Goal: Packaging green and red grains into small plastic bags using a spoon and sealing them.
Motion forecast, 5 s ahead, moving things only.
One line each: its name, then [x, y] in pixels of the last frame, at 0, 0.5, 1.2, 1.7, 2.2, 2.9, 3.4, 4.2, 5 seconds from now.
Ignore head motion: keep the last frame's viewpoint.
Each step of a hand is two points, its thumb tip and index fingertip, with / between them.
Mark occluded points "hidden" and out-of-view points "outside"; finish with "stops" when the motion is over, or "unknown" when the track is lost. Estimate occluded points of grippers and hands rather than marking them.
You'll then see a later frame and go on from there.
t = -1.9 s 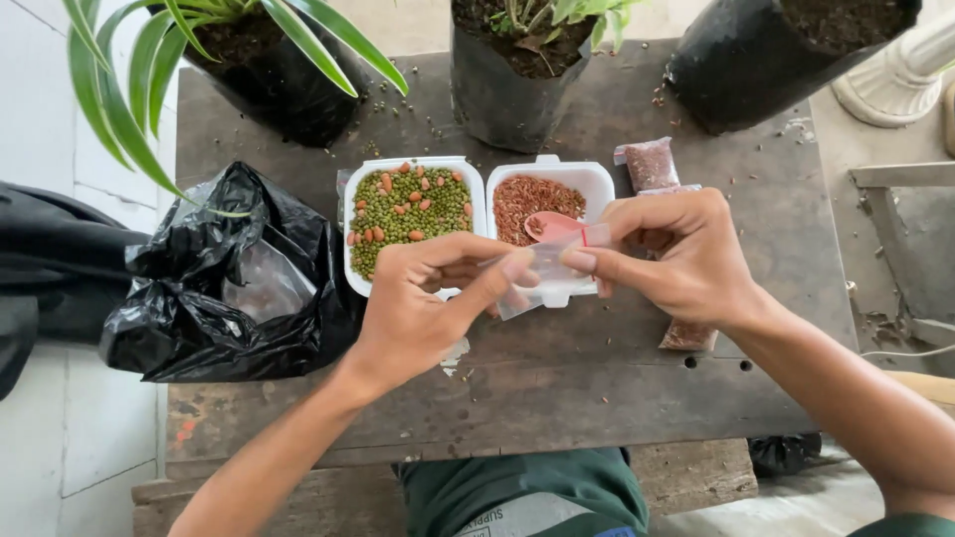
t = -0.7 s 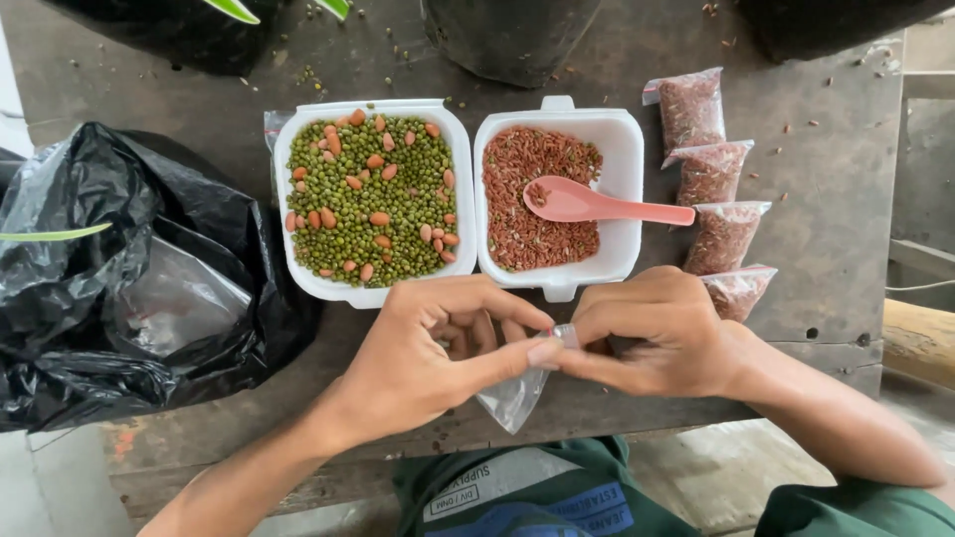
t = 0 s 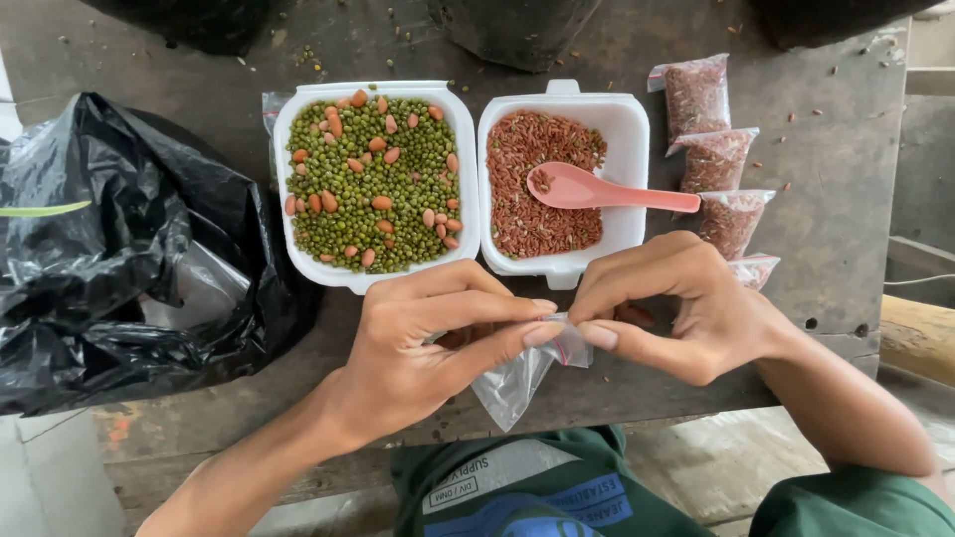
small clear zip bag: [522, 368] [523, 370] [542, 340] [549, 340] [538, 325] [521, 333] [496, 313] [408, 314] [394, 295]
pink plastic spoon: [604, 192] [604, 192] [604, 192] [604, 192] [604, 192] [604, 192] [618, 185] [471, 116] [388, 62]
left hand: [542, 336]/[548, 303] [540, 334]/[549, 306] [565, 370]/[568, 297] [558, 413]/[548, 284] [558, 369]/[494, 279] [565, 340]/[539, 302] [547, 330]/[515, 278] [452, 331]/[415, 278] [446, 306]/[398, 261]
right hand: [583, 331]/[571, 339] [591, 346]/[564, 343] [577, 316]/[572, 323] [598, 309]/[580, 311] [582, 317]/[584, 330] [658, 237]/[669, 173] [651, 212]/[689, 201] [530, 136]/[512, 97] [459, 91]/[457, 94]

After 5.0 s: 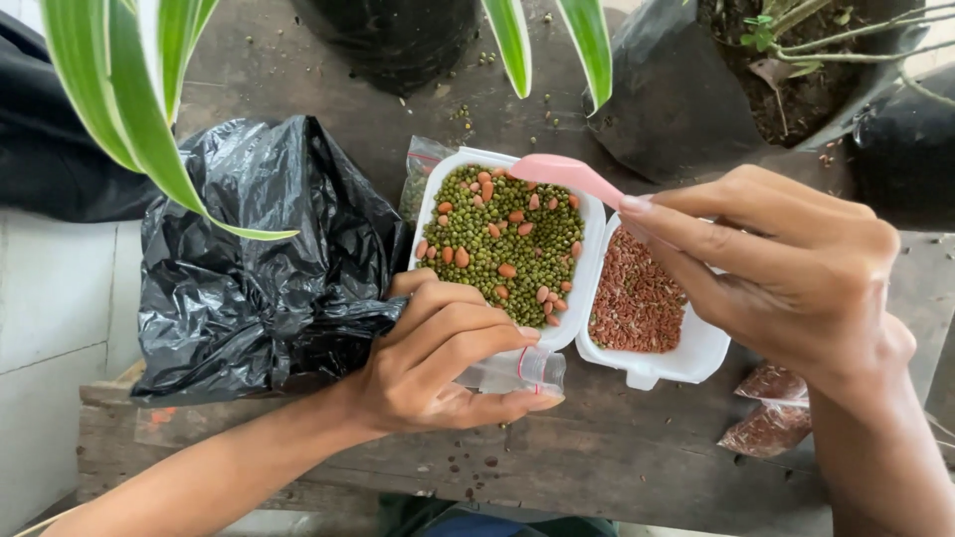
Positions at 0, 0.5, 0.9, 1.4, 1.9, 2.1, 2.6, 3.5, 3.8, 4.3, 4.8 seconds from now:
small clear zip bag: [510, 371] [509, 369] [506, 367] [509, 348] [505, 332] [499, 328] [496, 333] [475, 339] [483, 322] [484, 329] [491, 346]
pink plastic spoon: [588, 180] [592, 176] [600, 195] [620, 219] [596, 237] [633, 234] [633, 316] [609, 355] [683, 289] [636, 261] [624, 241]
left hand: [556, 394]/[524, 341] [558, 393]/[525, 336] [555, 388]/[522, 336] [557, 375]/[520, 316] [546, 352]/[515, 300] [542, 345]/[511, 298] [540, 356]/[512, 305] [515, 354]/[508, 302] [504, 354]/[490, 285] [508, 362]/[493, 291] [536, 371]/[504, 310]
right hand: [631, 215]/[635, 221] [645, 205]/[633, 220] [656, 227]/[640, 222] [664, 218]/[673, 220] [639, 221]/[635, 223] [688, 213]/[685, 217] [683, 304]/[680, 316] [658, 405]/[667, 370] [742, 270]/[740, 269] [656, 242]/[676, 242] [671, 190]/[656, 230]

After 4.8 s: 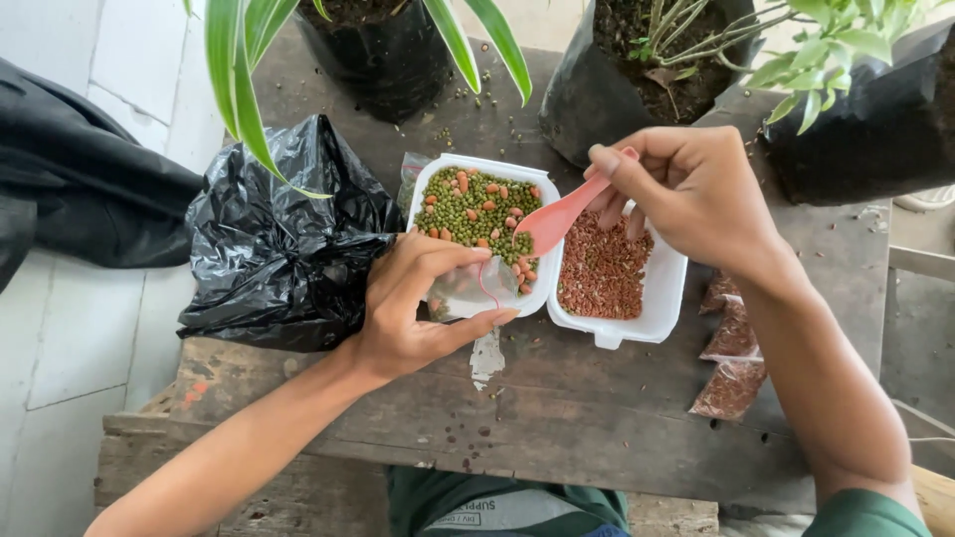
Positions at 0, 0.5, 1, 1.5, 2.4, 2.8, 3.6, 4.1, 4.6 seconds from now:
small clear zip bag: [470, 289] [465, 291] [468, 309] [475, 300] [472, 297] [473, 299] [477, 301] [457, 302] [413, 257]
pink plastic spoon: [571, 206] [566, 237] [527, 299] [602, 245] [591, 200] [562, 226] [587, 242] [529, 287] [586, 196]
left hand: [508, 310]/[478, 257] [514, 304]/[483, 260] [516, 317]/[495, 277] [502, 316]/[493, 268] [495, 312]/[487, 266] [497, 313]/[487, 267] [508, 325]/[490, 267] [498, 309]/[488, 267] [386, 268]/[438, 229]
right hand: [594, 154]/[592, 190] [599, 188]/[582, 206] [539, 341]/[557, 321] [681, 268]/[683, 252] [609, 155]/[621, 190] [575, 177]/[583, 206] [624, 186]/[612, 213] [538, 308]/[558, 289] [616, 201]/[628, 178]

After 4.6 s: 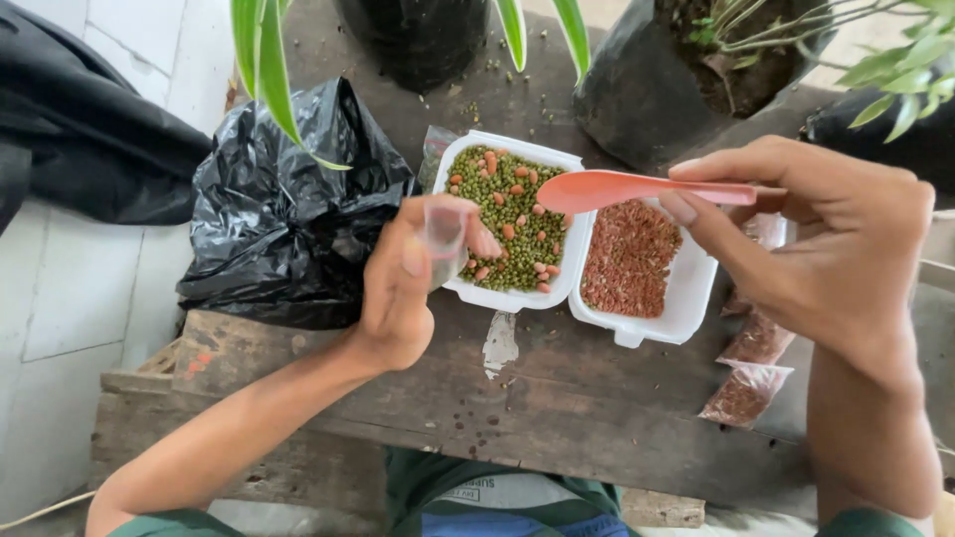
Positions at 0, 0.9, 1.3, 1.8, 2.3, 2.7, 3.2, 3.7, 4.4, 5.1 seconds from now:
small clear zip bag: [445, 242] [480, 285] [492, 275] [496, 274] [495, 279] [502, 290] [490, 297] [482, 289] [466, 266] [464, 263]
pink plastic spoon: [634, 188] [614, 192] [604, 198] [613, 223] [571, 263] [558, 284] [539, 317] [523, 361] [622, 202] [583, 205]
left hand: [417, 253]/[471, 213] [514, 318]/[499, 251] [521, 294]/[503, 243] [528, 297]/[506, 246] [533, 311]/[513, 246] [532, 314]/[521, 258] [516, 314]/[512, 263] [491, 304]/[505, 255] [463, 292]/[481, 229] [472, 279]/[479, 222]
right hand: [668, 196]/[683, 172] [640, 164]/[645, 184] [629, 160]/[628, 177] [649, 174]/[643, 185] [601, 240]/[602, 232] [581, 271]/[584, 270] [550, 366]/[547, 345] [561, 418]/[547, 400] [645, 185]/[641, 174] [613, 189]/[597, 193]

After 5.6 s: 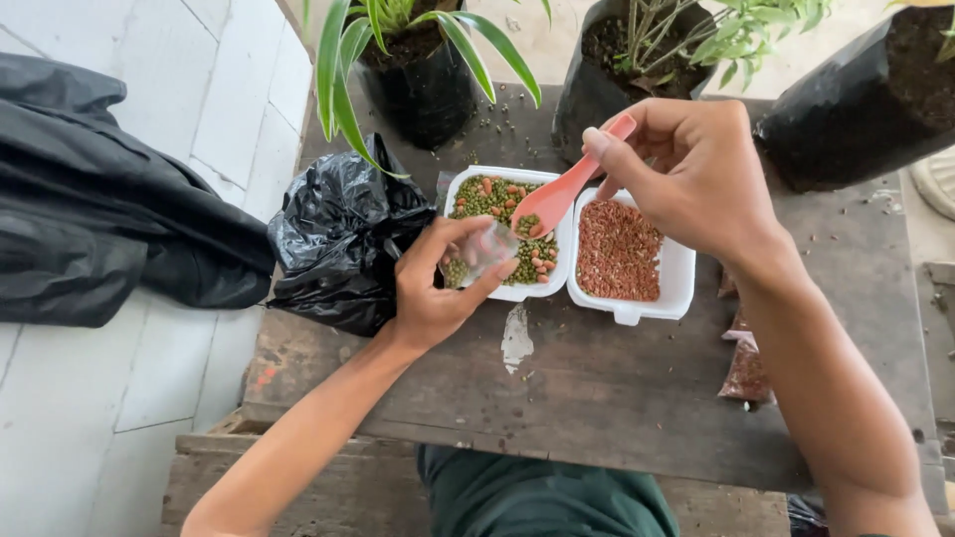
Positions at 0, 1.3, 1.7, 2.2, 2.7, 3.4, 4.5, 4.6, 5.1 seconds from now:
pink plastic spoon: [570, 180] [535, 258] [606, 141] [584, 164] [549, 204] [584, 178] [507, 245] [495, 254] [565, 183]
right hand: [597, 147]/[591, 160] [576, 261]/[552, 267] [629, 129]/[627, 124] [611, 141]/[603, 152] [566, 180]/[562, 191] [626, 102]/[601, 148] [524, 221]/[514, 225] [517, 241]/[508, 245] [617, 146]/[599, 177]

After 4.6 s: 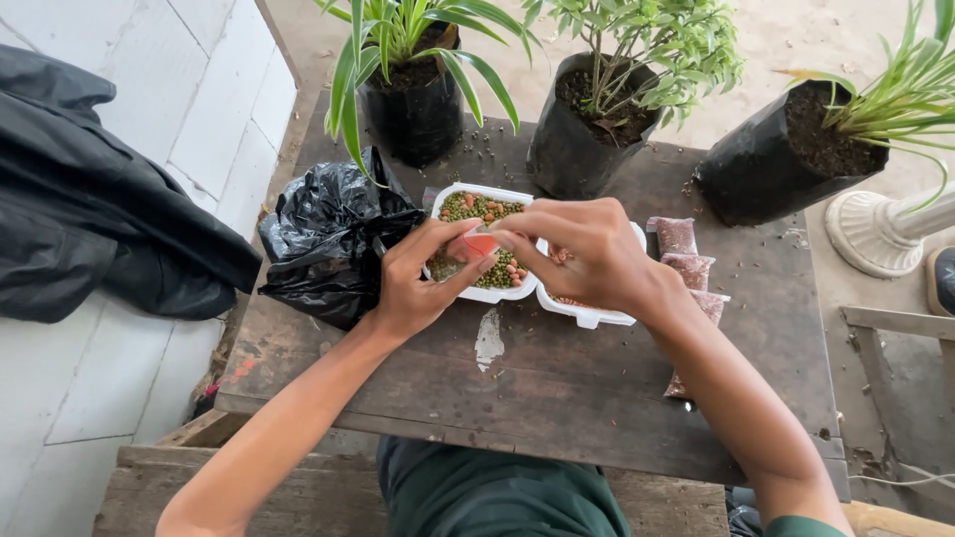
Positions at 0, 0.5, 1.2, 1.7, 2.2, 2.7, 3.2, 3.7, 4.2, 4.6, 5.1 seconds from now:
small clear zip bag: [454, 257] [458, 252] [467, 258] [453, 241] [454, 251] [455, 248] [469, 245] [511, 192] [498, 214] [493, 215] [471, 192]
pink plastic spoon: [482, 243] [542, 188] [573, 159] [548, 187] [552, 202] [543, 201] [549, 208] [553, 157] [516, 191] [549, 169] [567, 185]
left hand: [492, 258]/[477, 223] [477, 253]/[476, 217] [468, 266]/[482, 240] [444, 259]/[464, 217] [454, 266]/[469, 229] [460, 262]/[470, 224] [484, 258]/[482, 217] [527, 197]/[538, 164] [531, 233]/[527, 178] [517, 223]/[523, 177] [465, 169]/[490, 136]
right hand: [501, 233]/[494, 236] [585, 160]/[569, 184] [593, 152]/[589, 154] [572, 183]/[567, 175] [573, 189]/[571, 188] [571, 192]/[561, 194] [573, 193]/[573, 204] [569, 139]/[565, 147] [525, 188]/[519, 183] [575, 173]/[575, 155] [582, 177]/[581, 173]

